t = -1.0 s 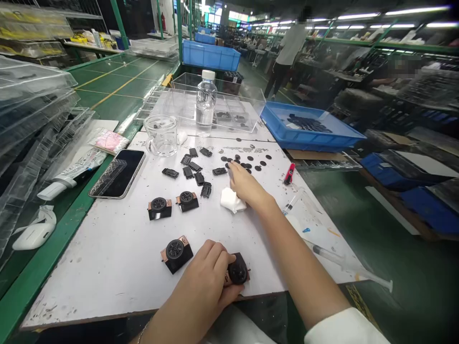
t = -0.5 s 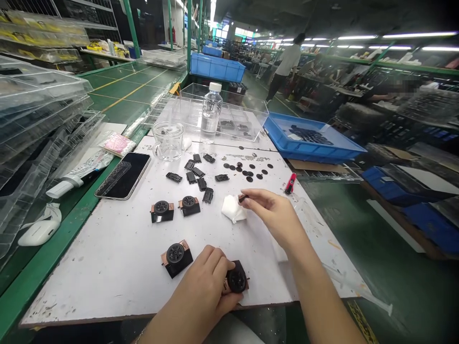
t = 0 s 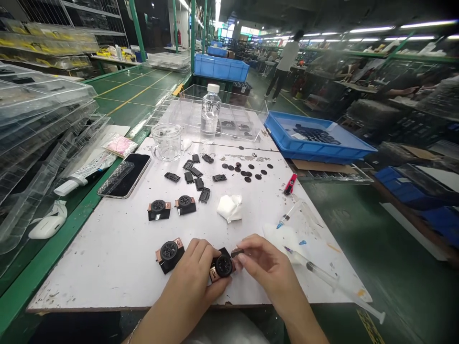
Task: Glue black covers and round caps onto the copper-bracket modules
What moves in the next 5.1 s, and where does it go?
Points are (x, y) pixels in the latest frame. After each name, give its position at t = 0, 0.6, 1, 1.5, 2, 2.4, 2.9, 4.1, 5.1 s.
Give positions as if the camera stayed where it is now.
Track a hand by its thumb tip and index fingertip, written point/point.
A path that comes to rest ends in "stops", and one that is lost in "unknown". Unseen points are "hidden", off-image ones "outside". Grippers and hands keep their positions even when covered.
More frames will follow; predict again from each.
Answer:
black and copper module: (222, 266) (220, 266) (219, 266) (218, 266) (220, 266) (221, 263) (220, 264) (220, 267) (124, 249)
round black cap with copper ring: (236, 252) (226, 263) (225, 265) (222, 265) (224, 268) (223, 267) (222, 267) (222, 269) (122, 249)
left hand: (220, 273)/(221, 263) (221, 273)/(223, 265) (219, 274)/(225, 264) (217, 274)/(225, 264) (218, 275)/(225, 263) (217, 275)/(224, 261) (216, 275)/(226, 259) (219, 277)/(224, 263) (129, 255)/(121, 242)
right hand: (241, 253)/(238, 248) (228, 263)/(225, 259) (227, 266)/(225, 260) (228, 265)/(224, 261) (232, 268)/(229, 260) (230, 272)/(227, 263) (229, 266)/(224, 267) (230, 273)/(228, 261) (256, 270)/(251, 253)

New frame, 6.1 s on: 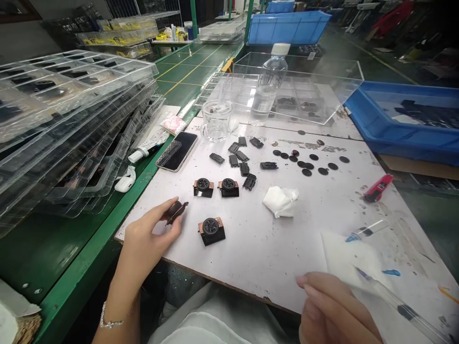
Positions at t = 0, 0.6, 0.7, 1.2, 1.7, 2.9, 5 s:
black and copper module: (174, 211) (254, 255) (257, 256) (265, 266) (265, 263) (264, 258) (174, 215)
left hand: (181, 218)/(179, 201) (247, 253)/(257, 239) (250, 255)/(261, 239) (259, 264)/(270, 245) (260, 265)/(269, 241) (255, 246)/(265, 245) (179, 224)/(173, 201)

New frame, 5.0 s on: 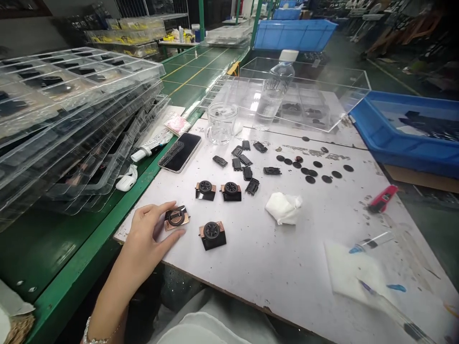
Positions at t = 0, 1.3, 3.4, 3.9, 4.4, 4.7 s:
black and copper module: (212, 234) (276, 289) (278, 290) (272, 285) (239, 259) (237, 260)
large syringe with purple needle: (415, 332) (407, 316) hidden hidden (458, 310) (458, 310)
left hand: (181, 226)/(175, 203) (271, 255)/(285, 308) (275, 257)/(286, 305) (268, 253)/(284, 306) (242, 232)/(248, 269) (239, 232)/(246, 268)

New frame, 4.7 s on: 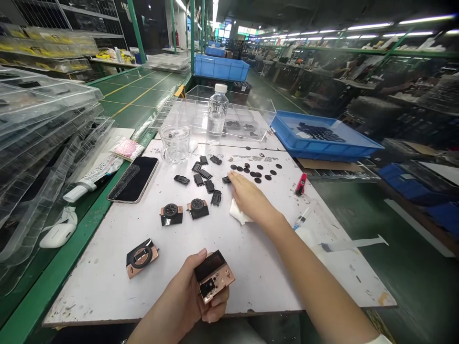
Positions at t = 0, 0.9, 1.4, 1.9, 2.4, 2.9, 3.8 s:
black and copper module: (214, 276) (222, 256) (233, 249) (229, 254) (232, 250) (236, 251) (244, 249)
black rectangular cover: (227, 180) (235, 260) (241, 249) (235, 254) (249, 255) (240, 255) (246, 254)
left hand: (210, 246)/(223, 280) (209, 231)/(225, 253) (240, 263)/(233, 243) (229, 272)/(229, 242) (234, 268)/(236, 241) (235, 267)/(237, 239) (245, 255)/(238, 252)
right hand: (235, 187)/(225, 175) (240, 249)/(238, 252) (246, 241)/(244, 238) (241, 244)/(239, 241) (252, 240)/(248, 243) (242, 243)/(243, 249) (247, 254)/(257, 251)

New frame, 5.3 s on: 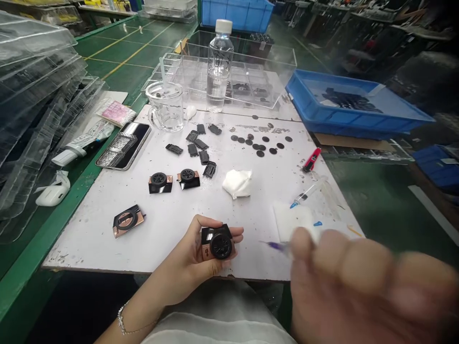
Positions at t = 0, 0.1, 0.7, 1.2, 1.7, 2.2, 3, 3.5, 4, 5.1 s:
black and copper module: (217, 243) (218, 243) (219, 241) (219, 241) (217, 241) (219, 242) (220, 244) (220, 243) (223, 229) (223, 236)
large syringe with purple needle: hidden (331, 270) (297, 246) (297, 246) (371, 254) (342, 226) (320, 219) stops
round black cap with copper ring: (250, 137) (250, 137) (250, 137) (250, 137) (250, 137) (250, 137) (250, 137) (276, 118) (273, 259) (229, 239)
left hand: (231, 259)/(222, 231) (231, 257)/(223, 232) (231, 255)/(222, 231) (232, 253)/(223, 230) (230, 252)/(222, 230) (233, 253)/(222, 232) (233, 255)/(223, 231) (238, 257)/(223, 230) (236, 234)/(224, 220) (236, 244)/(225, 225)

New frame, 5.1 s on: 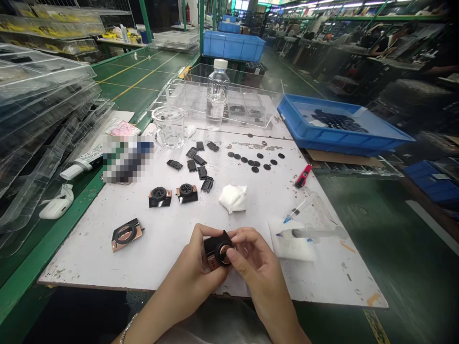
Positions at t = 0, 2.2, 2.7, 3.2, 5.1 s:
black and copper module: (218, 250) (102, 210) stops
black and copper module: (160, 197) (160, 197) (167, 195) (221, 247) (227, 251)
large syringe with purple needle: (312, 233) (312, 233) (308, 241) hidden (312, 277)
round black cap with copper ring: (224, 253) (102, 209) stops
left hand: (230, 259)/(220, 239) (114, 213)/(101, 198) (165, 198)/(172, 188) (216, 233)/(230, 253) (224, 240)/(234, 261)

